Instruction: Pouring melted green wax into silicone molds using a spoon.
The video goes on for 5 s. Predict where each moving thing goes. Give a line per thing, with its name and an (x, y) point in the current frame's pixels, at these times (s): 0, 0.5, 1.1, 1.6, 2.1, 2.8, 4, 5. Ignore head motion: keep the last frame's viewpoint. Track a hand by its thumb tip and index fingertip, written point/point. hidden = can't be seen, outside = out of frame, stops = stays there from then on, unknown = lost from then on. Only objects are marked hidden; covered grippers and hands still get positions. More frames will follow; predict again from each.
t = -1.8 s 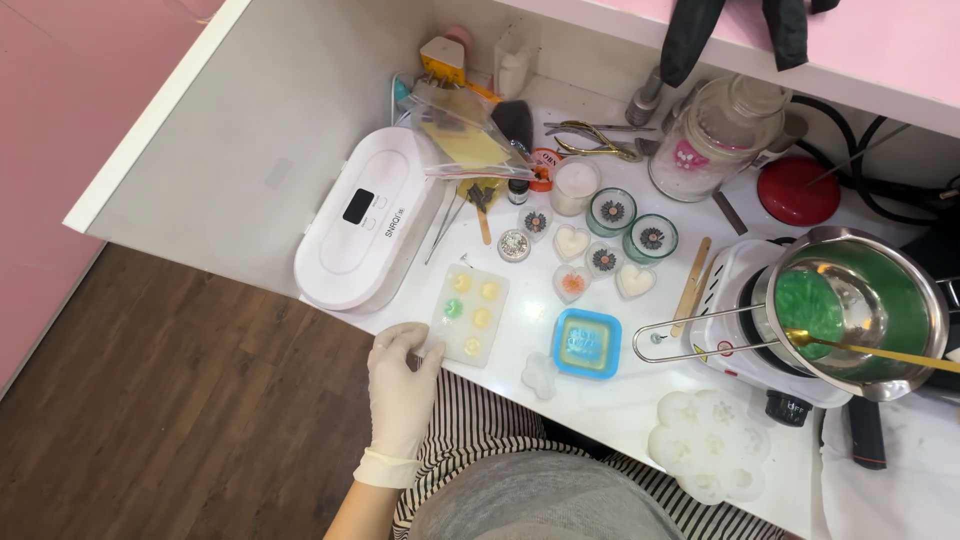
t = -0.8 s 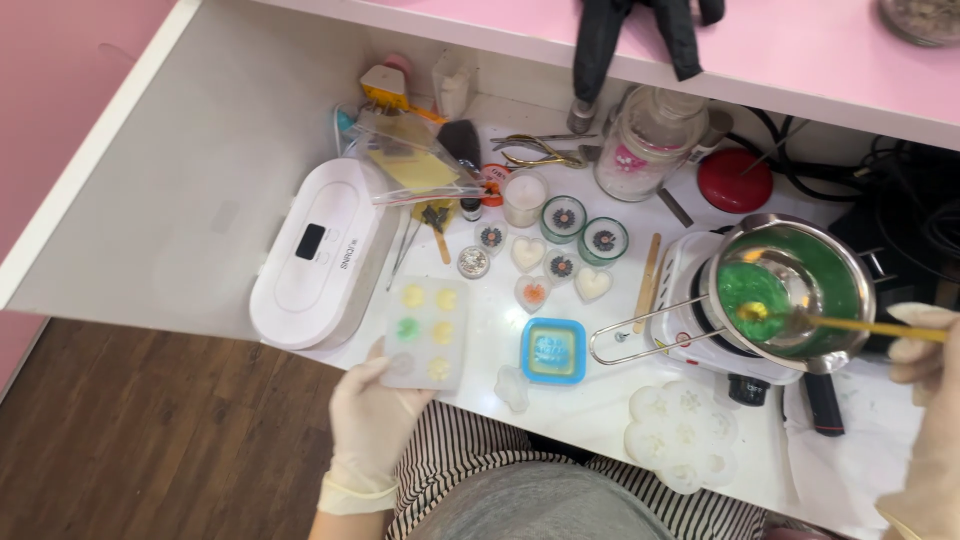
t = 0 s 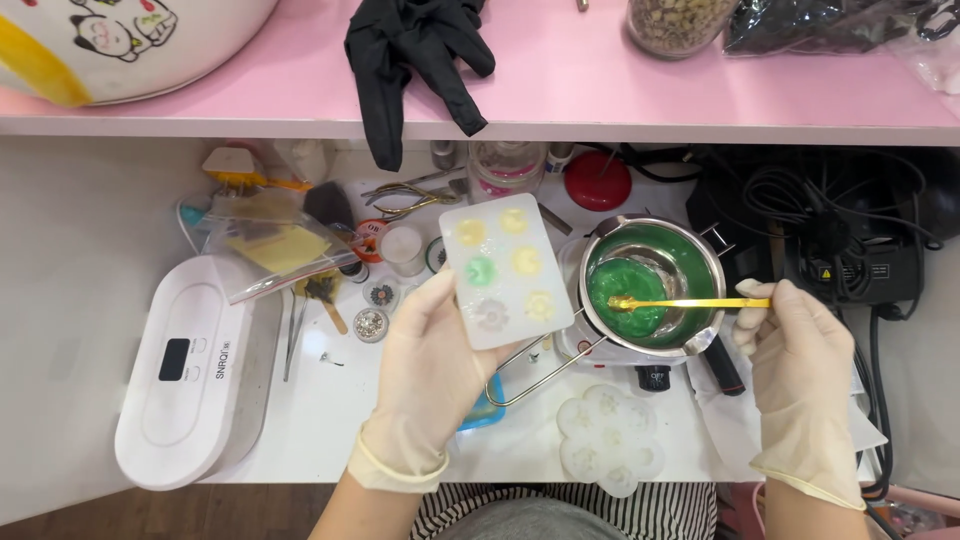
rectangular six-cavity silicone mold: (506, 272) (553, 271) (559, 273) (555, 270) (552, 270) (558, 261) (568, 259) (560, 261)
long gold spoon: (698, 303) (733, 285) (717, 291) (761, 270) (688, 301) (741, 270) (738, 281) (751, 277)
left hand: (445, 271)/(502, 242) (498, 267)/(547, 237) (504, 270)/(558, 244) (503, 270)/(553, 242) (498, 264)/(544, 238) (515, 270)/(549, 233) (522, 274)/(550, 227) (504, 271)/(546, 229)
right hand: (786, 284)/(752, 286) (857, 255)/(824, 276) (853, 255)/(797, 275) (873, 255)/(840, 275) (767, 274)/(742, 281) (868, 238)/(821, 255) (885, 270)/(833, 287) (861, 263)/(835, 272)

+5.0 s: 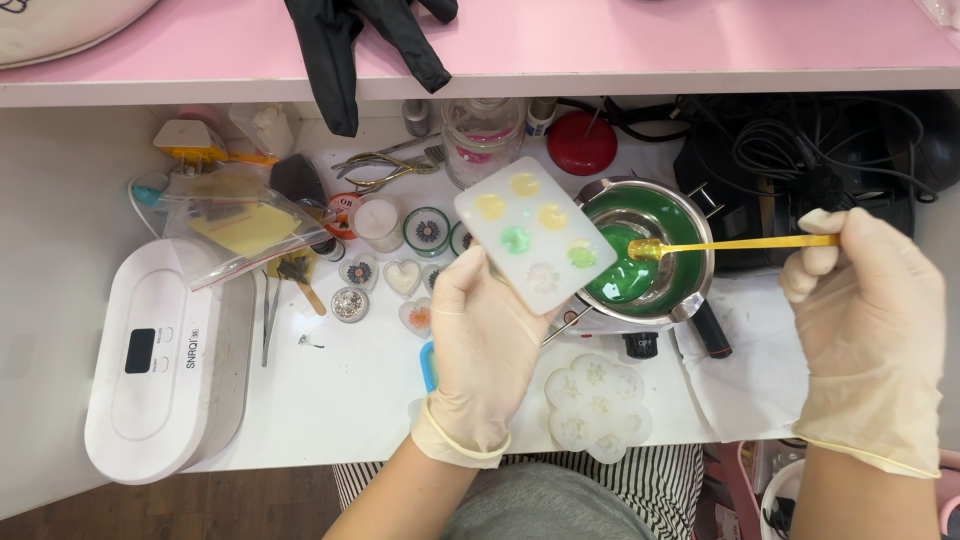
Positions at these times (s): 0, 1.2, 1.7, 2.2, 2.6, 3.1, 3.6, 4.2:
rectangular six-cavity silicone mold: (534, 235) (548, 236) (514, 237) (507, 234) (543, 242) (547, 242) (545, 239) (537, 242)
long gold spoon: (735, 245) (731, 250) (716, 239) (679, 254) (721, 236) (712, 239) (716, 249) (704, 245)
left hand: (473, 248)/(519, 202) (490, 246)/(542, 200) (458, 253)/(499, 204) (453, 251)/(492, 203) (483, 255)/(527, 209) (488, 254)/(534, 209) (485, 251)/(530, 207) (479, 255)/(523, 209)
right hand: (846, 226)/(820, 237) (892, 246)/(833, 271) (821, 222)/(792, 227) (774, 237)/(747, 239) (848, 211)/(810, 223) (847, 218)/(804, 233) (860, 247)/(817, 264) (798, 216)/(767, 227)

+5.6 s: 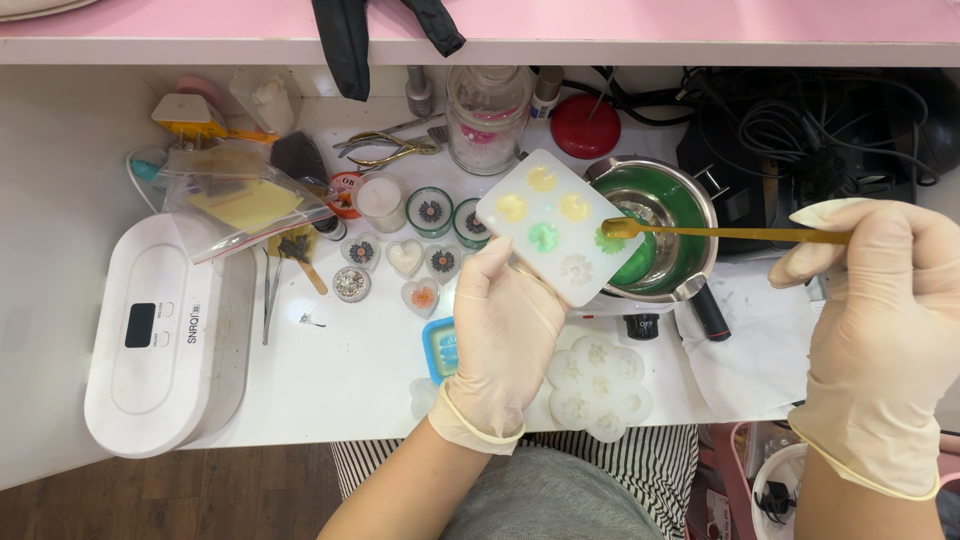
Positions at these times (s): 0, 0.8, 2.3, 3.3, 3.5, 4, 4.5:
rectangular six-cavity silicone mold: (559, 228) (554, 226) (564, 228) (561, 226) (561, 224) (561, 230) (537, 264)
long gold spoon: (729, 233) (739, 218) (729, 219) (743, 224) (743, 223) (758, 210) (701, 222)
left hand: (500, 241)/(540, 197) (493, 237)/(535, 193) (515, 242)/(545, 192) (508, 241)/(542, 190) (506, 239)/(541, 187) (494, 242)/(541, 195) (462, 273)/(520, 230)
right hand: (881, 222)/(829, 245) (885, 205)/(838, 223) (863, 183)/(824, 205) (903, 214)/(846, 236) (871, 200)/(833, 213) (873, 216)/(834, 219) (790, 202)/(760, 214)

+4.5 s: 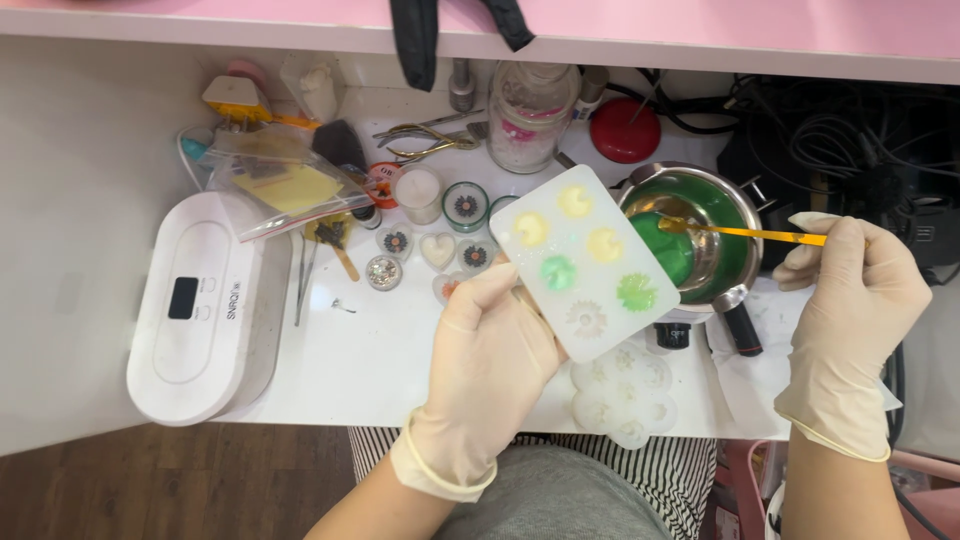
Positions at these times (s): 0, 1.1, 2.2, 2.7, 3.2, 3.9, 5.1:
rectangular six-cavity silicone mold: (583, 262) (473, 274) (387, 343) (379, 340) (367, 352) stops
long gold spoon: (746, 233) (705, 233) hidden hidden hidden (726, 231) (741, 256)
left hand: (509, 265)/(566, 227) (404, 267)/(456, 237) (336, 317)/(353, 312) (338, 336)/(333, 316) (437, 355)/(441, 340) (458, 404)/(433, 378) (639, 367)/(629, 355)
right hand: (844, 217)/(810, 227) (804, 192)/(770, 211) unknown

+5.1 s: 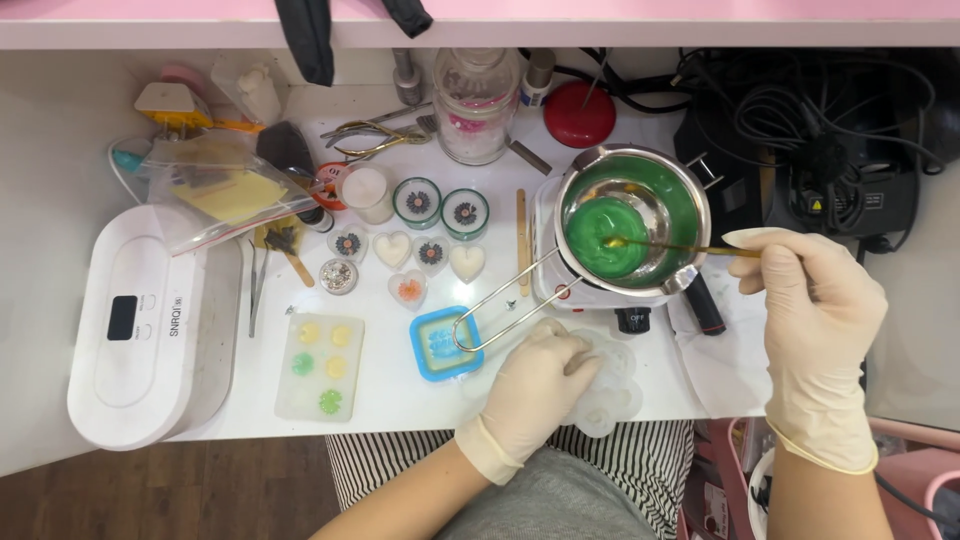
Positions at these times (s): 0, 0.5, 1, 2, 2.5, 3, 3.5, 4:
long gold spoon: (686, 247) (680, 250) (697, 234) (707, 239) (718, 286) (721, 312) (526, 363) (511, 360)
small translucent flower-shaped silicone mold: hidden (570, 353) (602, 370) (505, 305) (477, 284) (407, 276) (324, 291) (319, 297)
left hand: (595, 366)/(586, 354) (574, 364)/(563, 357) (585, 373)/(575, 353) (460, 282)/(497, 277) (441, 279)/(477, 247) (368, 270)/(413, 243) (281, 288)/(329, 258) (277, 292)/(325, 265)
right hand: (776, 247)/(754, 243) (753, 253)/(733, 252) (780, 244)/(756, 242) (796, 240)/(767, 233) (794, 291)/(769, 297) (809, 322)/(787, 323) (599, 371)/(577, 366) (575, 364)/(558, 360)

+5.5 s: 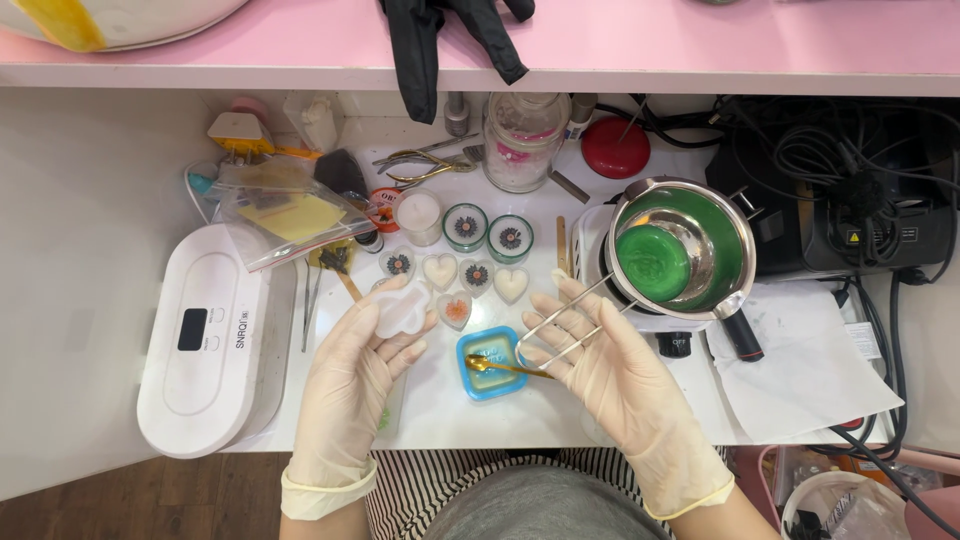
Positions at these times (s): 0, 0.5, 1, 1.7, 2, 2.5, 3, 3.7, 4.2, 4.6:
small translucent flower-shaped silicone mold: (402, 309) (506, 301) (608, 307) (637, 299) (643, 311) (626, 321) (615, 333) (573, 357) (478, 374) (471, 348)
steel melting pot with wire handle: (679, 249) (688, 260) (736, 280) (773, 267) (765, 268) (746, 283) (735, 293) (703, 309) (568, 302) (557, 264)
left hand: (367, 305)/(400, 281) (479, 305)/(502, 282) (579, 311)/(597, 289) (627, 318)/(625, 290) (642, 334)/(622, 274) (646, 358)/(624, 277) (644, 375)/(625, 299) (598, 394)/(583, 328) (486, 409)/(464, 344) (480, 380)/(457, 312)
right hand: (605, 301)/(559, 286) (674, 354)/(640, 370) (759, 418)/(740, 425) (795, 408)/(785, 412) (798, 409)/(784, 411) (789, 426)/(779, 424) (780, 428)/(776, 428) (767, 443)/(757, 443) (640, 411)/(641, 413) (626, 373)/(633, 374)

